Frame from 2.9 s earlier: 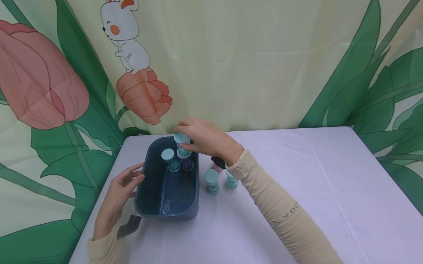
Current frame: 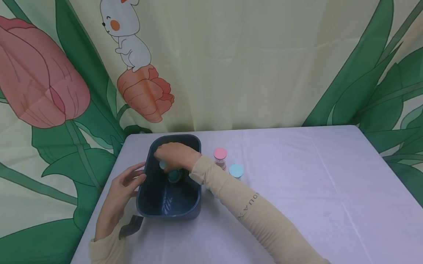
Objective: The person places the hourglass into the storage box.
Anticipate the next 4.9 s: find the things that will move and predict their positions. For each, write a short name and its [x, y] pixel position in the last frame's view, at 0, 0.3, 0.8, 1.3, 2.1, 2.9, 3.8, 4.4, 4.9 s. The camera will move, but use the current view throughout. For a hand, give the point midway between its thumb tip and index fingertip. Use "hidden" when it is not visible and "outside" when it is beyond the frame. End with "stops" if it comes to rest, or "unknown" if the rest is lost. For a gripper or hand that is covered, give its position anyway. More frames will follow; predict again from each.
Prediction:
right hand: [162, 168] [163, 169] [164, 170] [164, 169] [170, 158] [189, 151] [212, 149] [218, 153] [219, 157]

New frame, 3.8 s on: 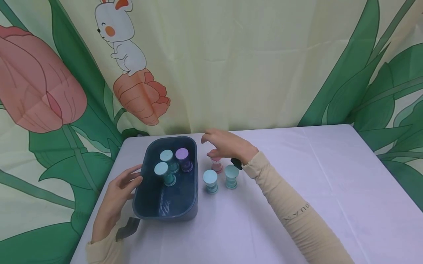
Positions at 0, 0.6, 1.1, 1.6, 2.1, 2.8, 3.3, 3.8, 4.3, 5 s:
pink hourglass: [216, 163] [216, 163] [216, 161] [216, 159] [216, 153] [210, 147] [206, 144] [200, 144] [189, 146] [184, 154]
right hand: [208, 150] [214, 154] [214, 158] [214, 155] [214, 151] [209, 145] [203, 142] [196, 140] [185, 143] [180, 152]

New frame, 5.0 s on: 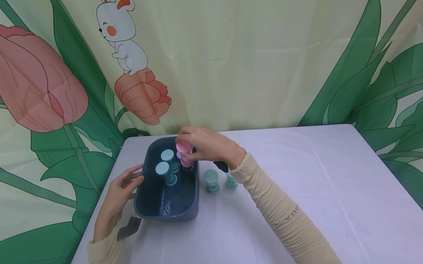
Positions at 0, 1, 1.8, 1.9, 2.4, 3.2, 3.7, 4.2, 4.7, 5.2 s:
pink hourglass: [186, 154] [185, 167] [186, 172] stops
right hand: [182, 151] [182, 165] [182, 170] [181, 171] [181, 171] [193, 164] [208, 163] [219, 168] [226, 173] [230, 176]

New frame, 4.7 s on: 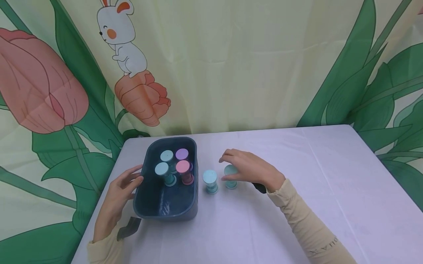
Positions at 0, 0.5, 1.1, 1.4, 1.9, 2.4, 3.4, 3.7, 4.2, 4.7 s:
teal hourglass: [231, 177] [231, 177] [231, 178] [230, 176] [229, 170] [224, 162] [211, 153] [204, 153] [191, 156] [179, 162]
right hand: [224, 173] [228, 176] [230, 175] [229, 173] [228, 166] [225, 160] [211, 149] [203, 149] [191, 152] [179, 158]

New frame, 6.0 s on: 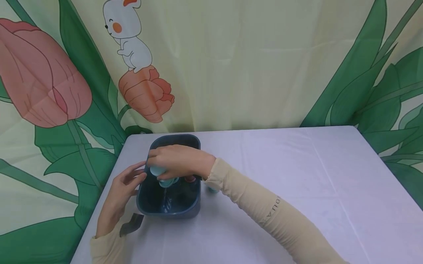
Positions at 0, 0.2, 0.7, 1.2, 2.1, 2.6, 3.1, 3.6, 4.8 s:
teal hourglass: [163, 176] [161, 178] [162, 183] [163, 188] [165, 188] [165, 188] stops
right hand: [155, 176] [153, 177] [151, 184] [154, 188] [157, 189] [159, 189] [164, 181] [178, 177] [209, 174]

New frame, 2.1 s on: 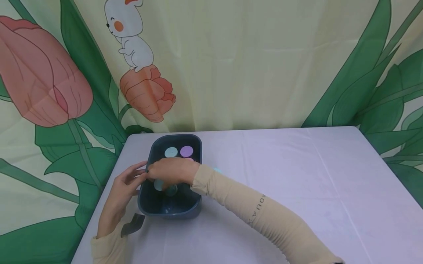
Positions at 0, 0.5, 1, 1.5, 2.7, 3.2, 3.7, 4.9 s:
teal hourglass: [217, 170] [217, 170] [217, 170] [217, 170] [217, 170] [217, 170] [215, 181] [217, 169]
right hand: [158, 189] [160, 190] [166, 181] [180, 178] [211, 174] [214, 179] [213, 181] [215, 169]

